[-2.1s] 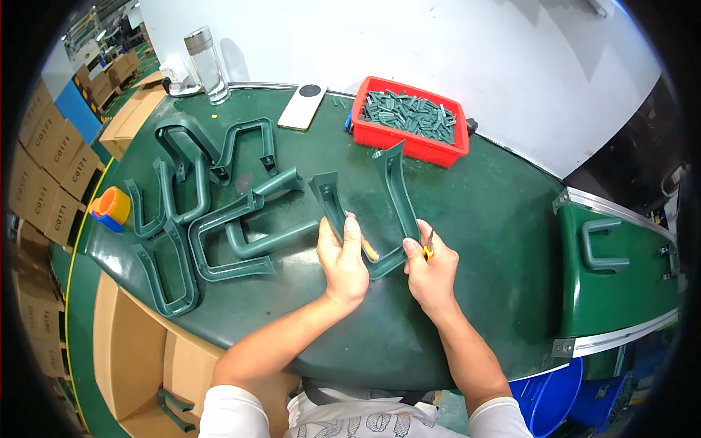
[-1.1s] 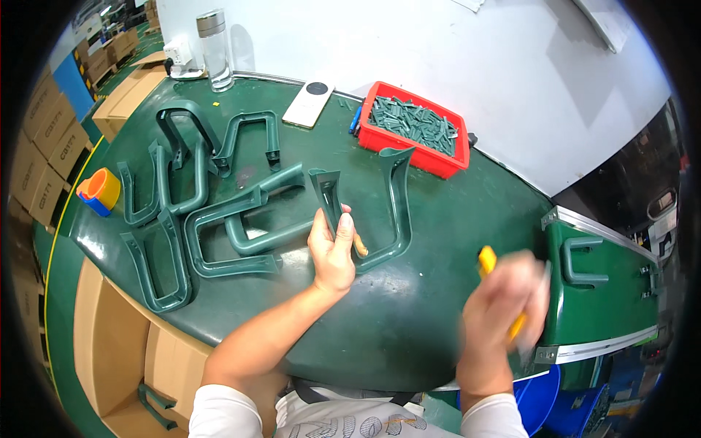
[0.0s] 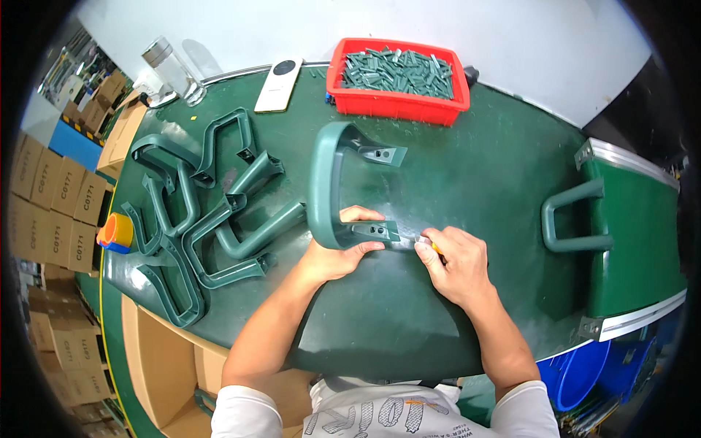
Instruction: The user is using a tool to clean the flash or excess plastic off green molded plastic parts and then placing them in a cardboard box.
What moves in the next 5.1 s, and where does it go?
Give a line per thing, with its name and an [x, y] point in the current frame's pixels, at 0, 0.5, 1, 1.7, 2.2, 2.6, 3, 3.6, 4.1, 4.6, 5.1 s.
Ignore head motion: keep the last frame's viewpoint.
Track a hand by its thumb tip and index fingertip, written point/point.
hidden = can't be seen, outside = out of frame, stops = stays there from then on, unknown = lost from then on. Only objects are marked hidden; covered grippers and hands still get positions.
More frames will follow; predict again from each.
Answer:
yellow utility knife: [436, 247] [430, 252] [427, 251] [433, 260] [431, 267] [432, 256] [426, 264] [412, 278] [424, 270] [426, 257] [452, 222]
green U-shaped plastic handle: [323, 186] [307, 177] [316, 171] [265, 176] [267, 176] [278, 181] [279, 181] [277, 178] [281, 174] [281, 176] [293, 179]
left hand: [386, 245]/[379, 219] [384, 251]/[377, 225] [381, 251]/[378, 228] [370, 267]/[361, 228] [370, 273]/[364, 229] [377, 285]/[374, 241] [379, 285]/[376, 244] [377, 282]/[374, 242] [376, 265]/[366, 223] [376, 265]/[367, 222] [379, 294]/[378, 248]
right hand: [418, 248]/[428, 236] [412, 251]/[423, 244] [412, 248]/[423, 246] [414, 261]/[423, 255] [410, 268]/[419, 263] [414, 256]/[423, 254] [422, 260]/[418, 281] [411, 274]/[426, 297] [406, 275]/[409, 265] [414, 261]/[422, 253] [448, 224]/[450, 219]

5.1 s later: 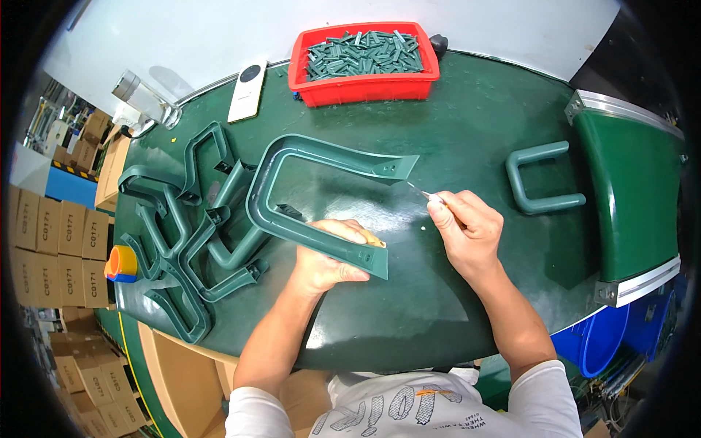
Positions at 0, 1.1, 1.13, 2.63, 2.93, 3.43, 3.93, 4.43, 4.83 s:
yellow utility knife: [436, 200] [442, 197] [440, 197] [466, 224] [465, 234] [471, 243] [446, 249] [449, 254] [464, 239]
green U-shaped plastic handle: [263, 184] [260, 181] [261, 181] [266, 184] [266, 183] [271, 184] [263, 170] [281, 168] [292, 196]
left hand: [368, 287]/[360, 239] [356, 294]/[355, 248] [356, 294]/[355, 248] [359, 301]/[359, 260] [360, 302]/[360, 261] [373, 289]/[369, 253] [341, 270]/[339, 228] [310, 252]/[325, 212] [365, 255]/[351, 228]
right hand: [432, 203]/[434, 198] [439, 202]/[442, 193] [437, 203]/[440, 195] [464, 182]/[450, 209] [456, 197]/[450, 233] [455, 222]/[455, 251] [426, 231]/[429, 253] [423, 230]/[418, 242] [449, 194]/[437, 209]

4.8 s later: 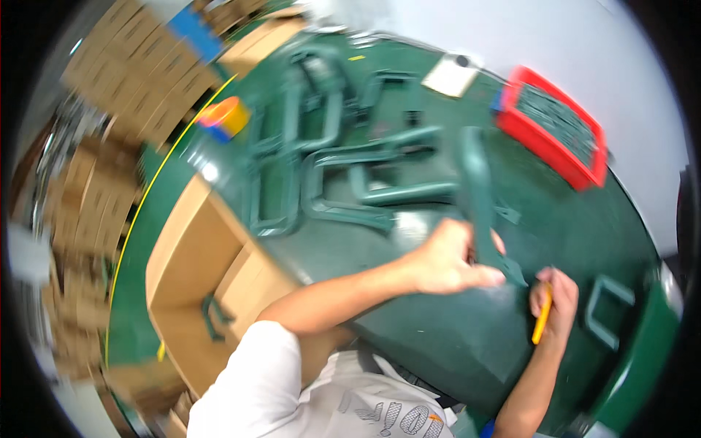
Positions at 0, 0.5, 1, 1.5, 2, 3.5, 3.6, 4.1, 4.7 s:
yellow utility knife: [543, 313] [555, 302] [561, 298] [560, 298] [549, 319] [543, 309] [529, 301] [531, 279] [525, 270]
green U-shaped plastic handle: [476, 192] [176, 292] [209, 319] [214, 311] [223, 314] stops
green U-shaped plastic handle: [595, 304] [595, 304] [595, 304] [595, 304] [595, 304] [540, 273] [506, 271] [496, 276] [512, 258]
left hand: [495, 276]/[494, 249] [215, 319]/[211, 316] [215, 324]/[213, 316] [247, 337]/[243, 336] [238, 326]/[238, 324] [512, 236]/[520, 242] [491, 210]/[492, 224] [486, 221]/[482, 229] [502, 271]/[494, 274]
right hand: [558, 274]/[540, 278] [569, 270]/[554, 265] [577, 264]/[562, 258] [577, 262]/[563, 256] [567, 278]/[558, 267] [557, 294]/[550, 273] [527, 283]/[522, 269] [518, 261]/[520, 256] [509, 260]/[507, 269]

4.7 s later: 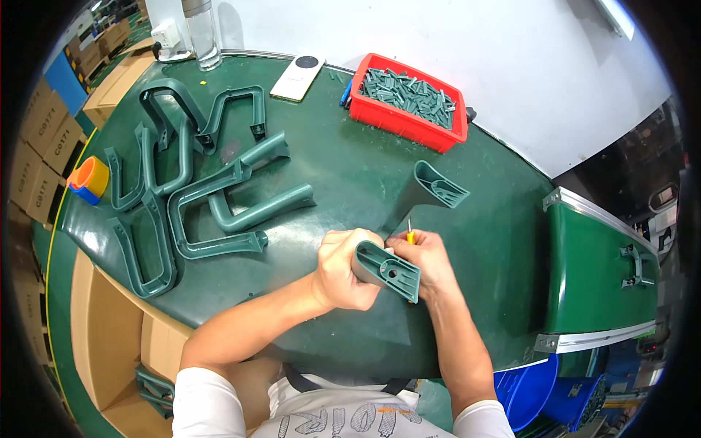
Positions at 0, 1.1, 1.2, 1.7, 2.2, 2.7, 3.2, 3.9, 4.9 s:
yellow utility knife: [411, 239] [418, 253] [411, 273] [428, 239] [412, 256] [410, 256] [419, 262] [412, 268] [417, 256]
green U-shaped plastic handle: [394, 232] [392, 236] [419, 258] [315, 169] [316, 174] [321, 170] [261, 168] [263, 168] [285, 176]
left hand: [384, 248]/[377, 254] [351, 213]/[361, 172] [365, 214]/[359, 176] [372, 238]/[369, 214] [374, 250]/[371, 228] [372, 251]/[369, 231] [363, 257]/[358, 226] [364, 259]/[363, 231] [372, 280]/[378, 251]
right hand: [391, 235]/[393, 244] [397, 234]/[395, 225] [392, 245]/[385, 238] [420, 243]/[419, 233] [401, 259]/[411, 252] [401, 256]/[410, 251] [406, 263]/[413, 259] [402, 268]/[407, 266] [413, 258]/[412, 260]

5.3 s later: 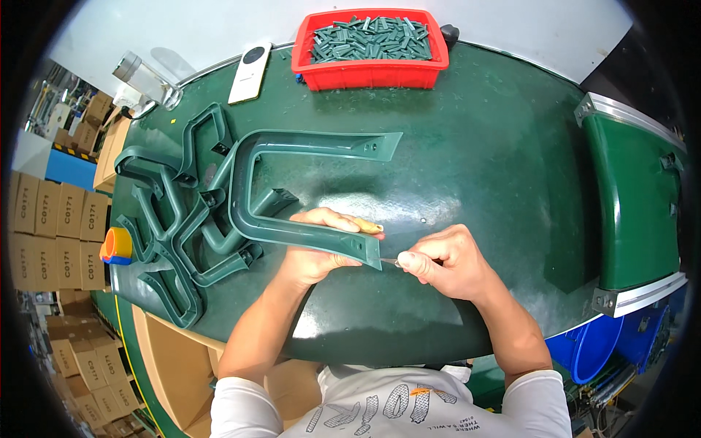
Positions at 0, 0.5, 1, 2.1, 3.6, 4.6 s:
yellow utility knife: [402, 263] [414, 249] [427, 234] [427, 231] [472, 214] hidden
green U-shaped plastic handle: [241, 184] [239, 172] [255, 175] [256, 173] [272, 188] [285, 172]
left hand: [361, 265]/[356, 231] [349, 245]/[341, 209] [355, 247]/[350, 213] [356, 247]/[351, 214] [367, 307]/[376, 269] [371, 285]/[371, 250]
right hand: [401, 257]/[419, 272] [388, 283]/[400, 276] [410, 242]/[422, 225] [416, 231]/[428, 218] [473, 179]/[460, 197] [429, 222]/[436, 235]

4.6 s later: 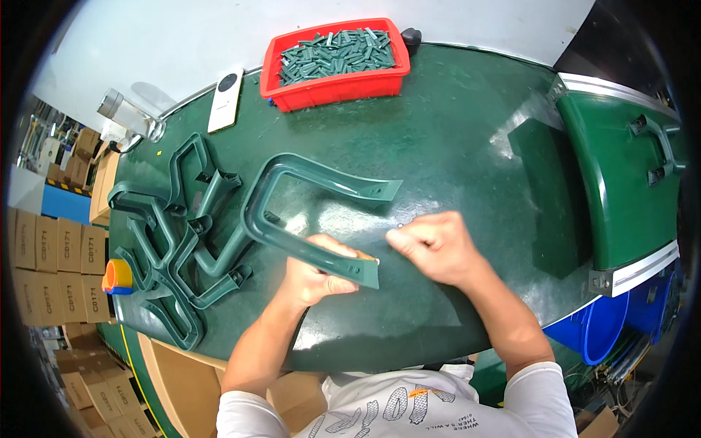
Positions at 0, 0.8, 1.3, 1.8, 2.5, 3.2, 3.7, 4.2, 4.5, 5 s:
yellow utility knife: hidden [454, 220] [334, 317] [320, 310] [316, 315] [394, 253] [358, 252] [355, 254] [353, 255] [349, 258]
green U-shaped plastic handle: [261, 195] [180, 235] [194, 289] [211, 284] [199, 299] [200, 394] [224, 382] stops
green U-shaped plastic handle: [193, 339] [193, 339] [193, 339] [193, 339] [193, 339] [193, 339] [193, 339] [193, 339] [196, 337] [269, 305]
left hand: [354, 293]/[349, 259] [221, 299]/[244, 254] [225, 305]/[256, 299] [241, 301]/[270, 302] [243, 314]/[267, 311] [233, 385]/[238, 391] [238, 371]/[242, 379] [165, 320]/[161, 324] [171, 312]/[173, 311] [205, 256]/[200, 251]
right hand: [401, 226]/[413, 238] [443, 168]/[434, 195] [349, 318]/[332, 307] [345, 313]/[319, 302] [353, 325]/[315, 308] [378, 241]/[369, 223] [361, 257]/[346, 247] [295, 292]/[284, 287] [316, 294]/[307, 288] [314, 268]/[314, 226]

